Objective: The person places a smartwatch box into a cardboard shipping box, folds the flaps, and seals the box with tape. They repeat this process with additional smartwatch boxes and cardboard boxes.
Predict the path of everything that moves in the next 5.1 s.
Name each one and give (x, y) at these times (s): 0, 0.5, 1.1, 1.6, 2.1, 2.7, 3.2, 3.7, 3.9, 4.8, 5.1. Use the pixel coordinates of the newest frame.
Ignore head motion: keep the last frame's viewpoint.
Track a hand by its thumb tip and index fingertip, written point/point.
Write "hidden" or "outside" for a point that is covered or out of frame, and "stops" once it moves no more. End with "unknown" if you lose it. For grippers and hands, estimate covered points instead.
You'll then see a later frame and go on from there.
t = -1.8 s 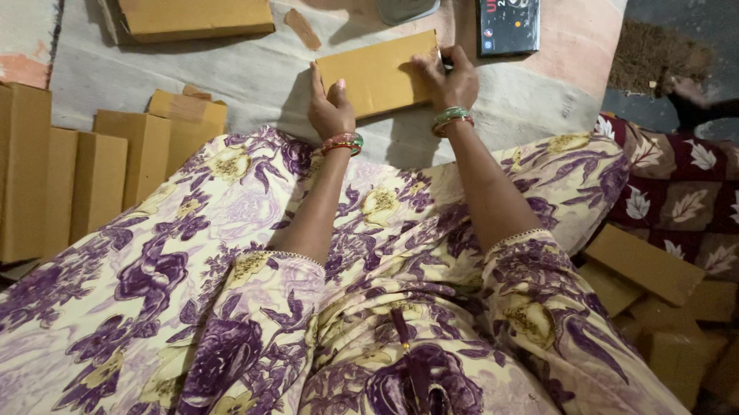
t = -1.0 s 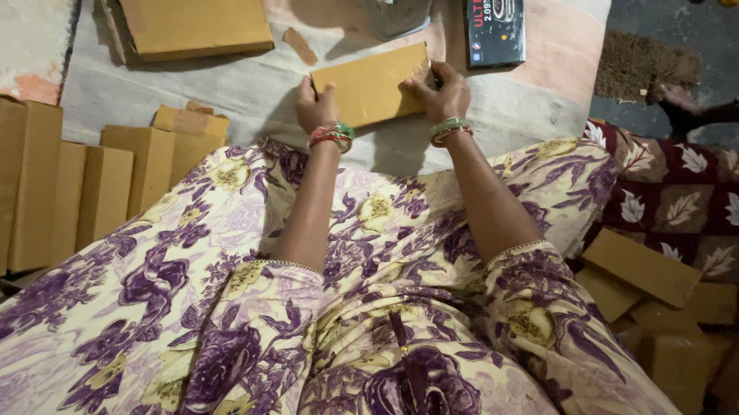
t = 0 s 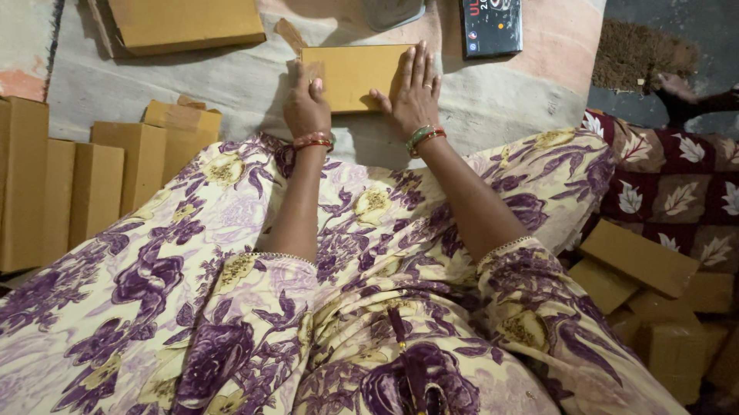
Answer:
brown cardboard shipping box: (358, 78) (358, 81) (359, 81) (362, 86) (368, 82) (366, 86) (363, 87) (605, 60) outside (632, 256) (632, 256)
black Ultra smartwatch box: (492, 24) (492, 24) (492, 24) (492, 24) (492, 24) (492, 24) (492, 24) (492, 24) (492, 24) (492, 24) (491, 9)
left hand: (317, 85)/(300, 62) (317, 85)/(300, 54) (318, 85)/(302, 57) (321, 83)/(290, 65) (289, 54)/(292, 53) (320, 86)/(309, 72) (317, 82)/(316, 77) (298, 72)/(300, 74) (280, 81)/(283, 82) (283, 89)/(283, 87) (284, 91)/(282, 88)
right hand: (373, 93)/(415, 51) (372, 98)/(417, 54) (381, 86)/(416, 47) (401, 73)/(430, 47) (469, 39)/(452, 44) (388, 82)/(427, 49) (407, 86)/(421, 53) (664, 83)/(691, 76) outside (500, 37)/(555, 3) (464, 58)/(527, 11)

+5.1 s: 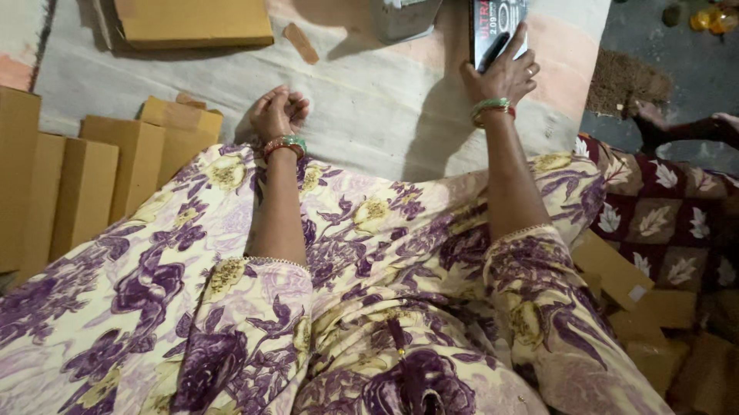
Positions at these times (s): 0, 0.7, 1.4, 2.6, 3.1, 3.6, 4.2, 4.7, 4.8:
black Ultra smartwatch box: (500, 31) (381, 104) (366, 93) (389, 78) (398, 89) (397, 91) (390, 74) (351, 96) (347, 98)
white tray with smartwatch and orange straps: hidden hidden hidden (362, 101) (324, 72) (305, 63) (334, 88) (326, 111) hidden
left hand: (284, 93)/(283, 90) (321, 93)/(325, 93) (352, 106)/(354, 103) (337, 98)/(338, 97) (295, 56)/(296, 58) (274, 44)/(274, 45) (309, 81)/(308, 87) (321, 103)/(330, 106) (320, 105)/(328, 106)
right hand: (466, 72)/(531, 31) (390, 154)/(414, 108) (373, 139)/(384, 91) (405, 107)/(397, 86) (427, 91)/(399, 91) (428, 90)/(397, 91) (393, 114)/(393, 83) (355, 145)/(364, 95) (353, 146)/(361, 96)

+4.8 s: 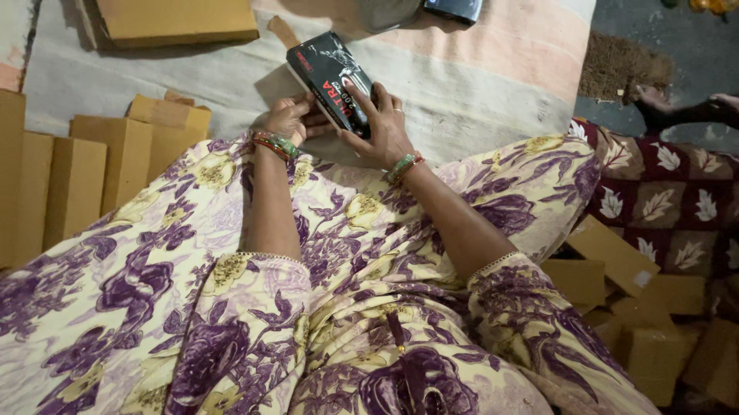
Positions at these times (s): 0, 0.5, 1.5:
black Ultra smartwatch box: (334, 84) (334, 88) (353, 67)
left hand: (310, 96)/(318, 97) (312, 98)/(322, 97) (236, 37)/(232, 56)
right hand: (344, 135)/(349, 84) (355, 156)/(342, 93) (394, 86)/(404, 66)

